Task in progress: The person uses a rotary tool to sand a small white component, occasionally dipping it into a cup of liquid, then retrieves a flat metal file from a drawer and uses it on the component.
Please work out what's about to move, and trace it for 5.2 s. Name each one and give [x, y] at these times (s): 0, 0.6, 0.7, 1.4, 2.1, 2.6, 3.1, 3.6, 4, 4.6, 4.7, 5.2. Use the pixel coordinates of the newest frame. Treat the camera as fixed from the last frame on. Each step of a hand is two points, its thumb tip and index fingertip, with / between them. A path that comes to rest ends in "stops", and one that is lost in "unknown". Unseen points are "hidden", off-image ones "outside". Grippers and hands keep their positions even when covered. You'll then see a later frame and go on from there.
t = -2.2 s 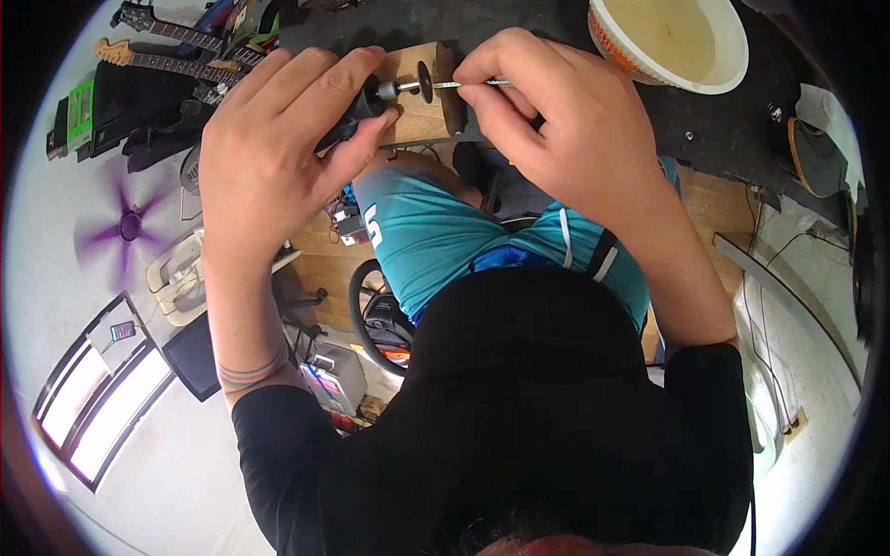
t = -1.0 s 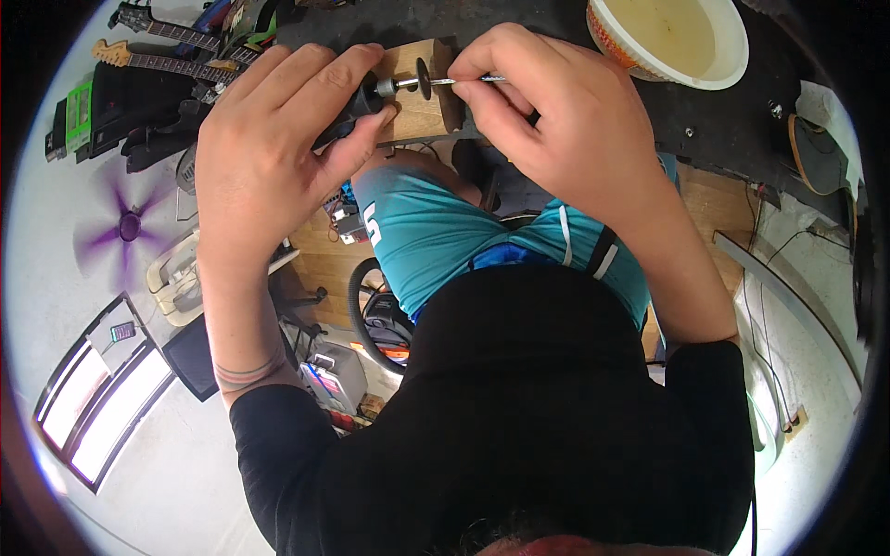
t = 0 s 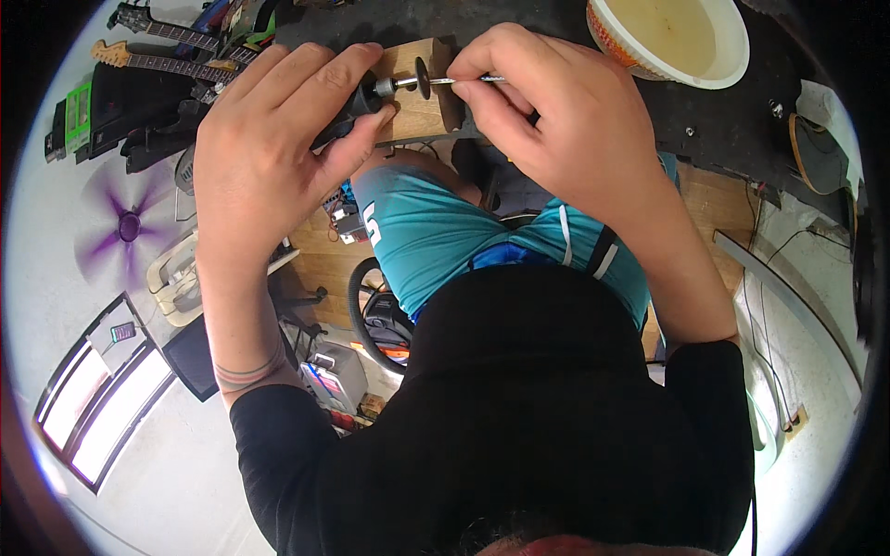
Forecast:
blue and black rotary tool: [352, 110] [351, 110] [350, 110] [341, 114] [356, 92] stops
small silver fret wire: [467, 81] [469, 78] [471, 80] [514, 149] [660, 21] [730, 36] [735, 91] [644, 198] [607, 226] [573, 241] [577, 244] [581, 221]
right hand: [465, 85]/[466, 74] [471, 83]/[470, 73] [473, 85]/[473, 75] [554, 128]/[554, 113] [684, 1]/outside [746, 52]/[759, 50] [722, 104]/[738, 102] [610, 215]/[626, 200] [574, 227]/[598, 212] [555, 272]/[531, 174] [565, 270]/[531, 119] [566, 241]/[549, 111]

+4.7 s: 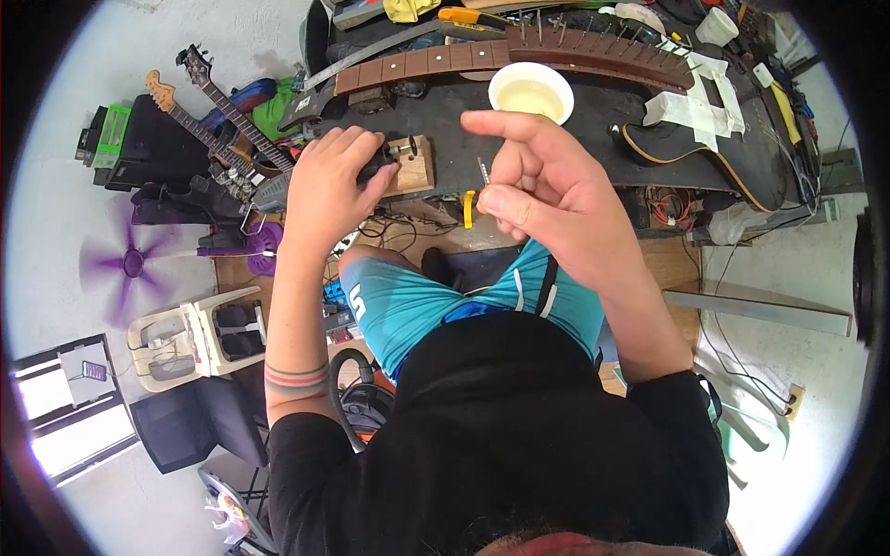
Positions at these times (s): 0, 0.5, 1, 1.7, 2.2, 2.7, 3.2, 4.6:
blue and black rotary tool: [371, 167] [371, 168] [370, 167] [374, 169] [383, 172] stops
small silver fret wire: [488, 185] [490, 183] [489, 188] [517, 177] [472, 175] [441, 167] stops
left hand: [388, 170]/[376, 143] [388, 169]/[375, 142] [387, 169]/[375, 141] [382, 172]/[376, 142] [379, 186]/[382, 148] stops
right hand: [485, 195]/[464, 142] [484, 187]/[472, 145] [489, 179]/[489, 164] [533, 188]/[534, 179] [484, 184]/[486, 174] [452, 172]/[456, 162] [443, 178]/[451, 165] [435, 177]/[448, 165]

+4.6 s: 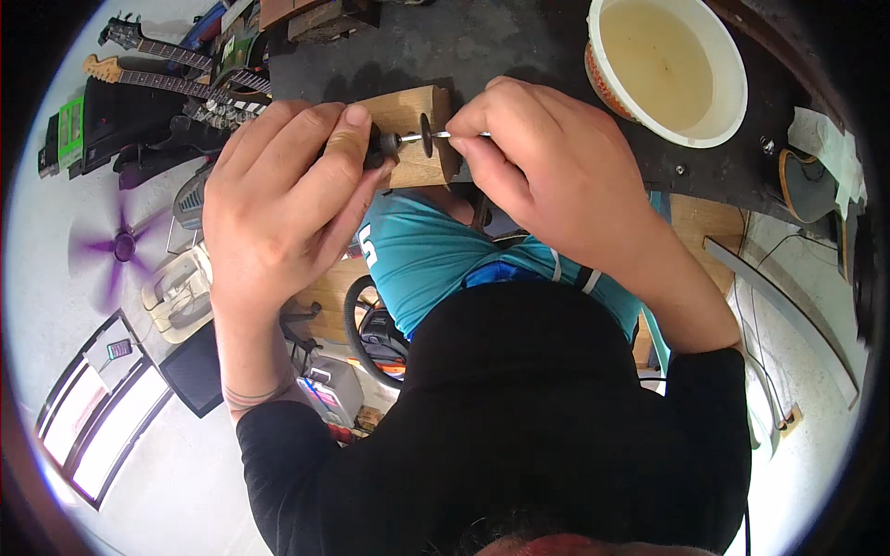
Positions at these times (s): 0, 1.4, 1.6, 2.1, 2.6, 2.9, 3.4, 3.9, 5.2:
right hand: [455, 148]/[478, 130] [457, 149]/[481, 127] [454, 149]/[477, 127] [460, 145]/[483, 128] [469, 139]/[471, 126] [455, 145]/[474, 125] [467, 138]/[470, 125] [462, 144]/[481, 125] [474, 135]/[475, 126]

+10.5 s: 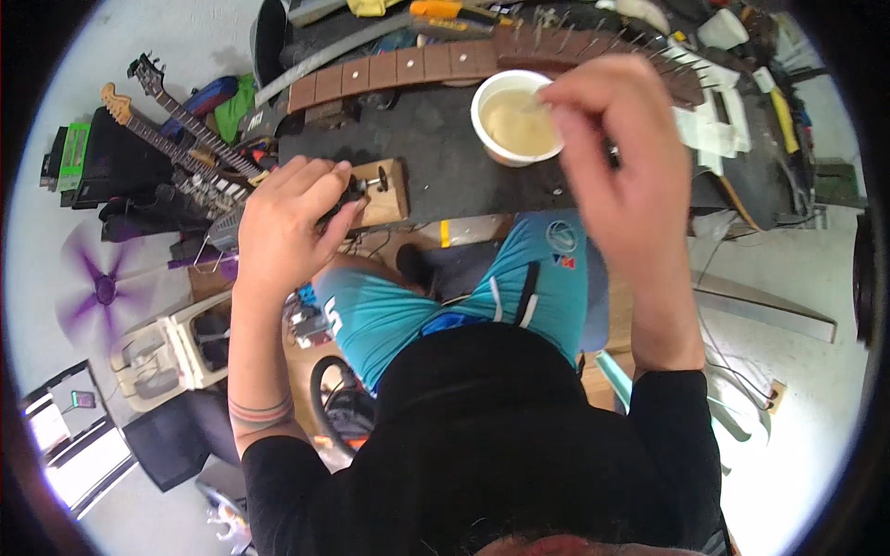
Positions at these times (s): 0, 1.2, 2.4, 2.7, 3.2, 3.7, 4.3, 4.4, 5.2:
blue and black rotary tool: [339, 197] [340, 190] [344, 182] [340, 190] [341, 190] [339, 178] [337, 184] [330, 187] [295, 179]
small silver fret wire: [537, 106] outside hidden hidden hidden hidden hidden hidden hidden
left hand: [352, 206]/[345, 173] [363, 191]/[349, 167] [356, 194]/[350, 153] [352, 194]/[345, 155] [351, 195]/[347, 153] [349, 190]/[343, 143] [350, 192]/[342, 148] [346, 198]/[339, 154] [320, 182]/[303, 159]
right hand: [562, 110]/[551, 94] [590, 8]/outside [505, 212]/[485, 212] [454, 226]/[453, 195] [403, 221]/[402, 148] [401, 211]/[401, 145] [396, 216]/[397, 146] [396, 214]/[397, 144] [396, 208]/[400, 135]

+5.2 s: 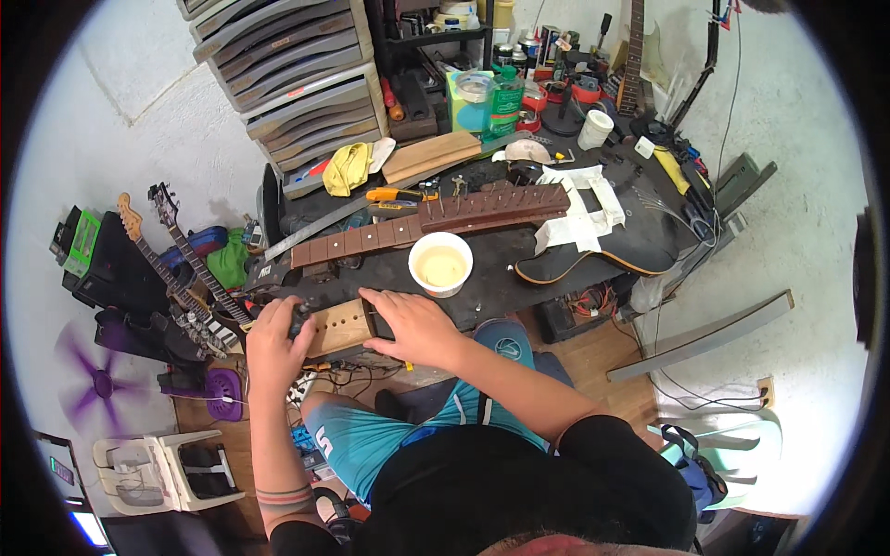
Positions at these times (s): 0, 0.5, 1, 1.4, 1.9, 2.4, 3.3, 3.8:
blue and black rotary tool: [295, 318] [255, 396] [278, 403] [283, 399] [309, 400] [313, 403] [200, 338] [279, 306]
wooden block with holes: [337, 328] [337, 328] [337, 328] [337, 328] [337, 328] [337, 328] [334, 322] [412, 358]
left hand: [313, 322]/[300, 304] [206, 356]/[215, 340] [225, 373]/[233, 344] [269, 421]/[260, 352] [285, 414]/[285, 350] [276, 388]/[286, 356] [217, 353]/[180, 309] [288, 330]/[280, 280]
right hand: [368, 343]/[366, 289] [314, 430]/[304, 382] [313, 444]/[319, 405] [324, 447]/[324, 411] [342, 444]/[327, 410] [350, 453]/[323, 406] [348, 350]/[338, 302] [420, 386]/[423, 331]

